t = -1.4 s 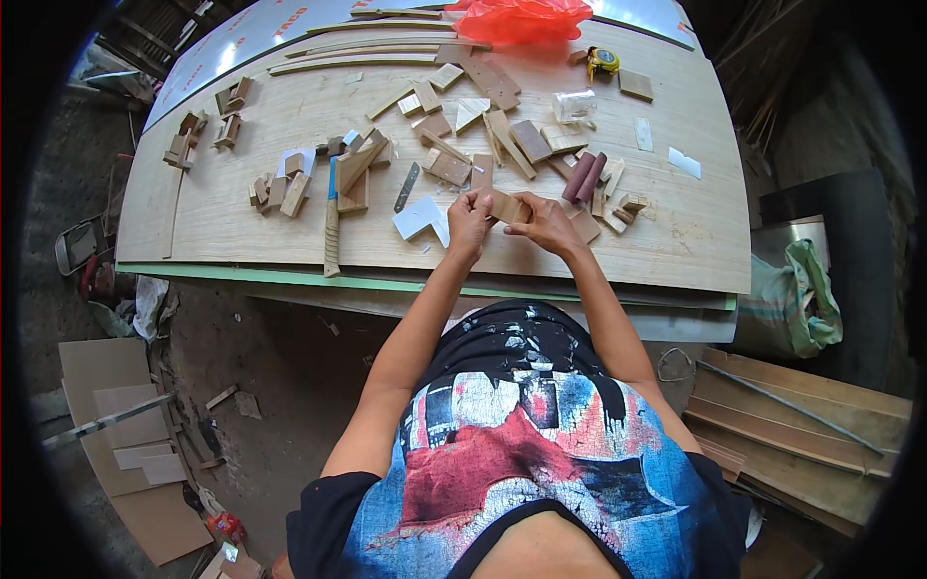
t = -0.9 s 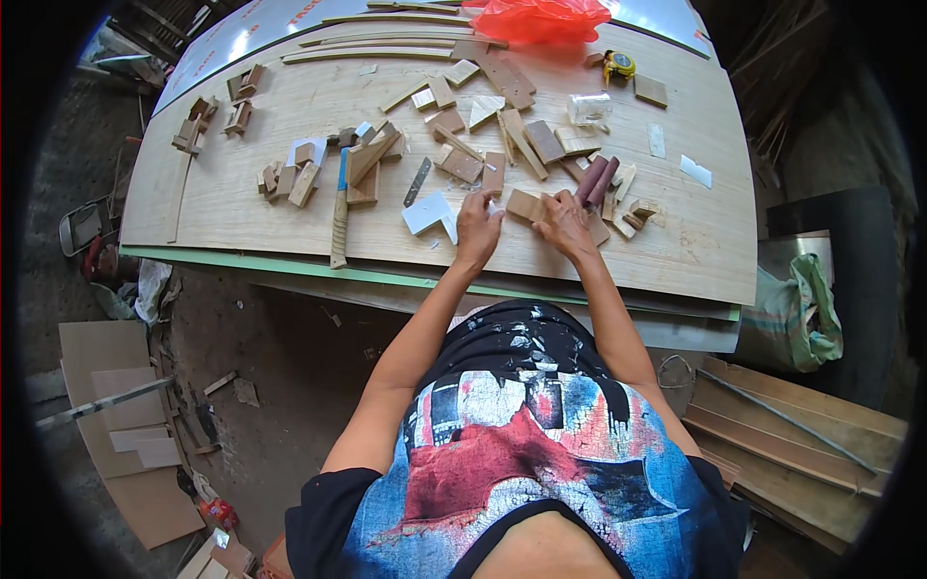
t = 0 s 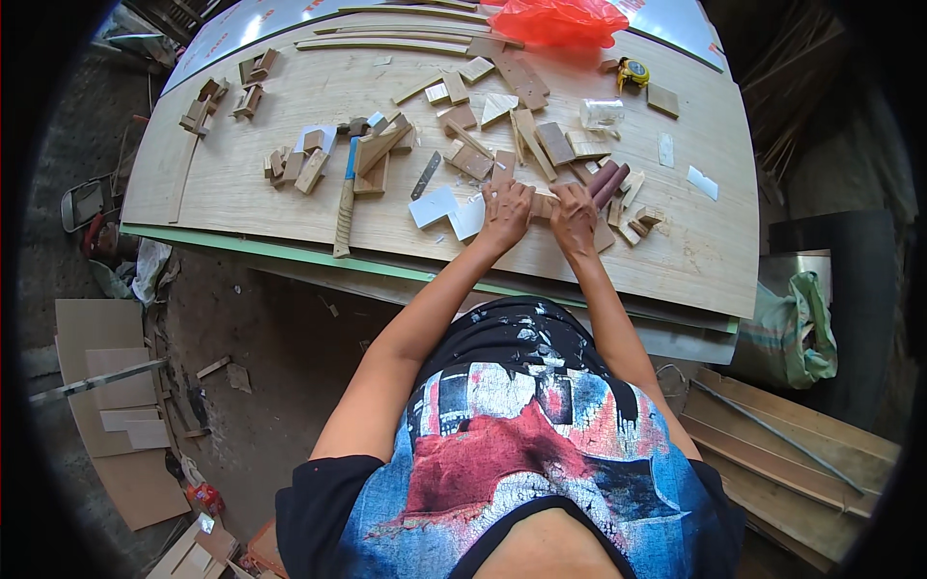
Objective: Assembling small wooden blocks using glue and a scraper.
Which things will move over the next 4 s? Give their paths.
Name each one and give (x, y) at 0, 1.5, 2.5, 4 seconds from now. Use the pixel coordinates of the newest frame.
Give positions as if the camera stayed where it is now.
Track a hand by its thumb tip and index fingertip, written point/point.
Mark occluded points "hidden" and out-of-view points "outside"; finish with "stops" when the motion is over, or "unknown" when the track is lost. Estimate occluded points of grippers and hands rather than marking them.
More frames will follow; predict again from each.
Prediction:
long pale wooden block: (311, 171) (316, 169) (351, 192) (523, 239)
tapered wooden assembly with white cube: (381, 143) (381, 143) (381, 143) (561, 197)
left hand: (528, 213)/(532, 189) (335, 191)/(316, 172) (349, 183)/(359, 191) (537, 194)/(539, 180)
right hand: (555, 201)/(552, 187) (343, 202)/(343, 183) (368, 210)/(358, 171) (593, 216)/(596, 197)

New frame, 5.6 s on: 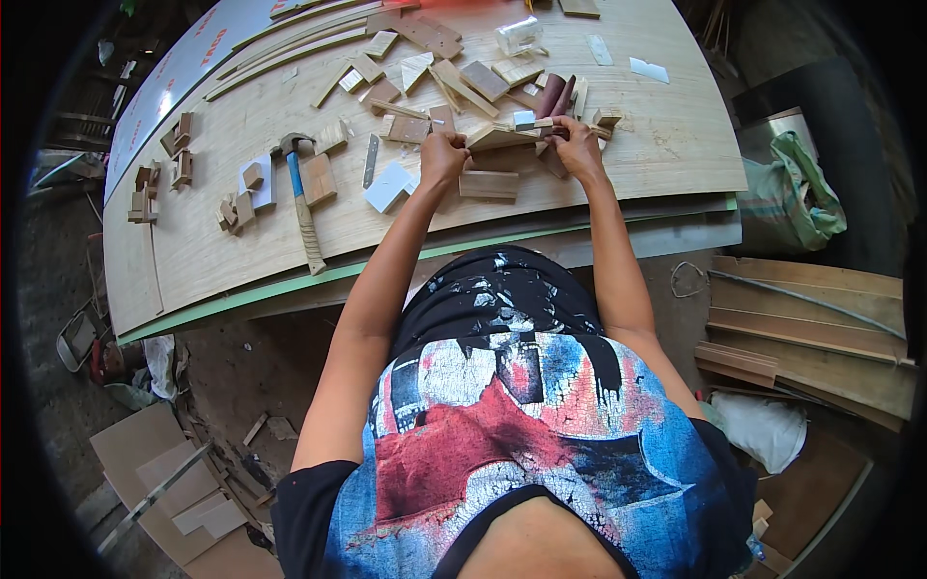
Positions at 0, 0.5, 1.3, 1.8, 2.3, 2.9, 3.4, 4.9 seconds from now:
short pale wooden block: (607, 119) (607, 119) (607, 119) (607, 119) (605, 117) (551, 167) (564, 139) (551, 128)
right hand: (551, 135)/(546, 123) (552, 135)/(547, 122) (537, 139)/(539, 117) (542, 135)/(544, 122) (611, 120)/(606, 102) (557, 156)/(557, 157) (570, 141)/(570, 144) (550, 133)/(560, 134)

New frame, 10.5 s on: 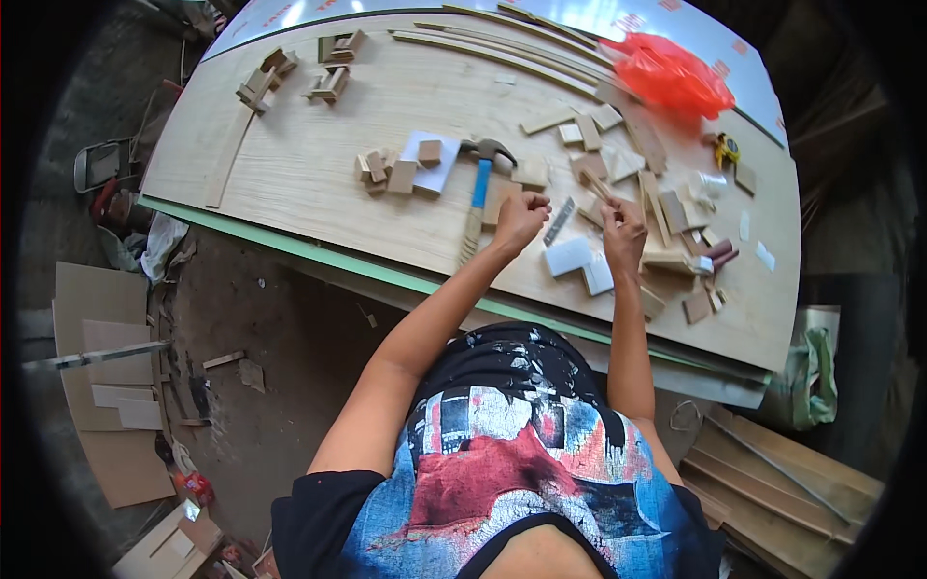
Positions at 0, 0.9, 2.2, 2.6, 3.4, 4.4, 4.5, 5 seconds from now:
small square wooden block: hidden hidden (385, 160) (448, 165) (655, 284) (662, 292) (661, 292) (668, 283)
left hand: (544, 208)/(547, 200) (452, 158)/(454, 150) (385, 168)/(377, 156) (445, 173)/(442, 161) (652, 291)/(649, 282) (665, 297)/(657, 281) (665, 298)/(657, 281) (672, 290)/(662, 279)
right hand: (604, 207)/(608, 199) (459, 162)/(456, 152) (389, 147)/(393, 160) (449, 165)/(449, 175) (679, 293)/(684, 290) (680, 275)/(685, 250) (687, 274)/(688, 252) (680, 295)/(691, 275)

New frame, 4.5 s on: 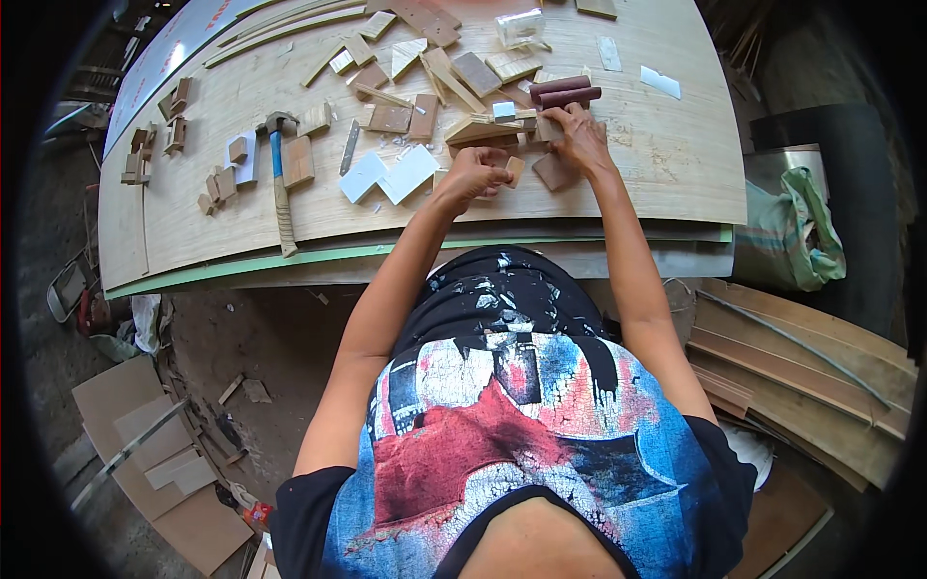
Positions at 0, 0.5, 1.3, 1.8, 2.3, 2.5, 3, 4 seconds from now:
small square wooden block: (513, 171) (520, 158) (536, 145) (536, 142) (541, 134) (539, 131) hidden hidden
left hand: (513, 176)/(508, 161) (523, 164)/(514, 156) (517, 159)/(515, 155) (450, 145)/(451, 145) (452, 148)/(447, 120) (449, 153)/(450, 126) (446, 152)/(449, 131) (446, 152)/(444, 134)
right hand: (556, 140)/(546, 114) (538, 166)/(549, 138) (539, 160)/(548, 150) (529, 155)/(538, 142) (535, 149)/(543, 99) (533, 145)/(534, 93) stops

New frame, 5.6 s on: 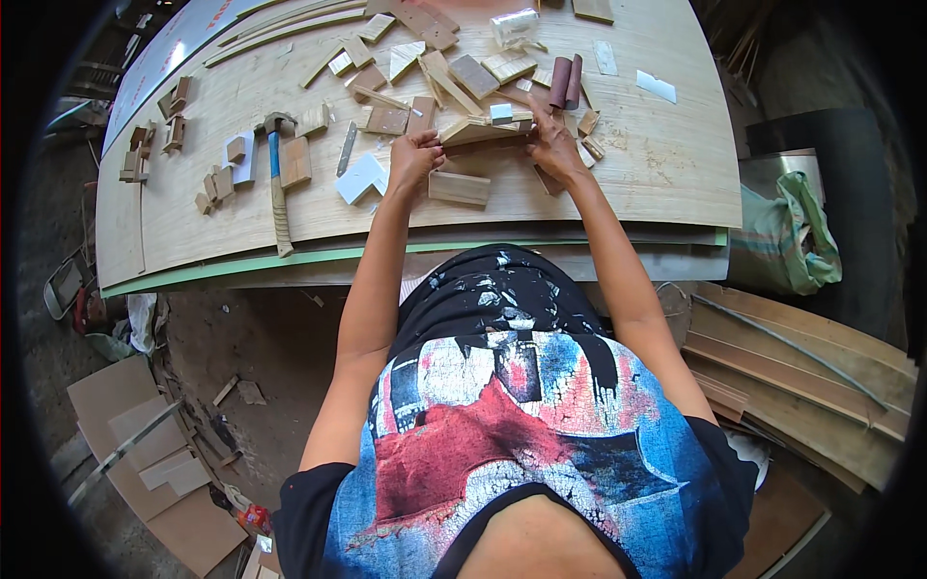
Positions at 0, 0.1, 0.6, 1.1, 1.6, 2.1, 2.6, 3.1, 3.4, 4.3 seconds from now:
left hand: (440, 148)/(436, 133) (440, 148)/(437, 133) (441, 147)/(438, 133) (441, 147)/(437, 133) (441, 145)/(436, 132) (441, 147)/(437, 135) (440, 142)/(437, 129) (439, 146)/(432, 130) (444, 147)/(435, 129) (431, 131)/(429, 116)
right hand: (529, 149)/(530, 97) (528, 148)/(531, 94) (520, 149)/(533, 92) (519, 147)/(536, 89) (522, 147)/(533, 91) (528, 152)/(537, 95) (565, 137)/(574, 114) (543, 144)/(555, 107) (532, 148)/(548, 94) (570, 136)/(587, 118)

